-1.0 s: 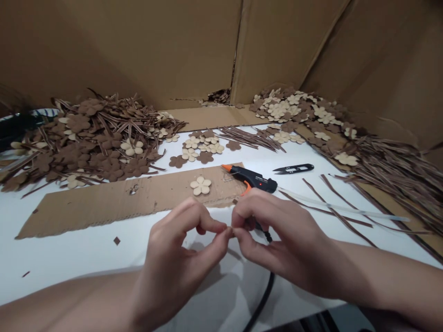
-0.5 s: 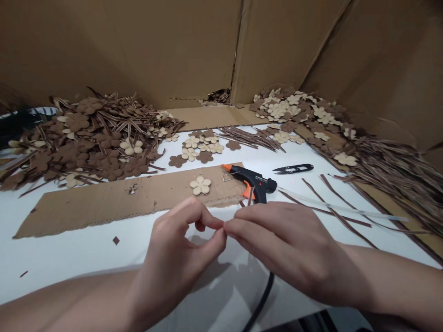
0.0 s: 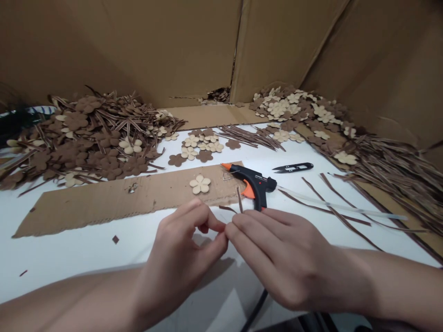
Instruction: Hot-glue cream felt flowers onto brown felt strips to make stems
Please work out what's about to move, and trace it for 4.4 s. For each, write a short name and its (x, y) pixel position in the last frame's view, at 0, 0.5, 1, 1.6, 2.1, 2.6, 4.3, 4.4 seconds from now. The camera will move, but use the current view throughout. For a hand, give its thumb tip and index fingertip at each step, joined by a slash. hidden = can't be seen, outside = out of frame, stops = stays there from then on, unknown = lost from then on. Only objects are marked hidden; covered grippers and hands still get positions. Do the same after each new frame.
black thread snips: (293, 168) (293, 168) (293, 168) (293, 168) (293, 168) (293, 168) (307, 149) (312, 157)
thin brown felt strip: (234, 214) (234, 216) (232, 213) (226, 218) (204, 316) stops
left hand: (216, 227)/(214, 239) (222, 227)/(215, 238) (215, 216)/(217, 213) (208, 216)/(196, 234) (183, 178)/(187, 185) (247, 254)/(266, 237) (204, 213)/(211, 240) (205, 214)/(211, 244)
right hand: (241, 247)/(232, 243) (244, 204)/(237, 209) (236, 204)/(220, 206) (229, 211)/(216, 209) (247, 189)/(239, 196) (273, 211)/(263, 204) (308, 155)/(303, 148) (307, 162)/(300, 149)

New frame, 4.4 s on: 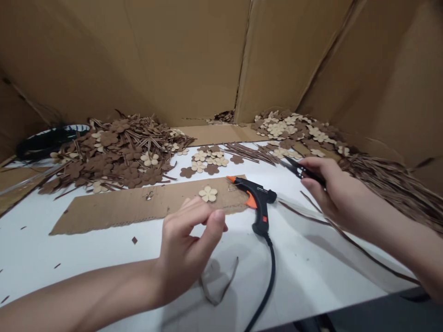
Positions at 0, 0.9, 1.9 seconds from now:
black thread snips: (305, 172) (252, 235) hidden
right hand: (301, 176)/(296, 165) (256, 247)/(256, 233) (259, 253)/(258, 237)

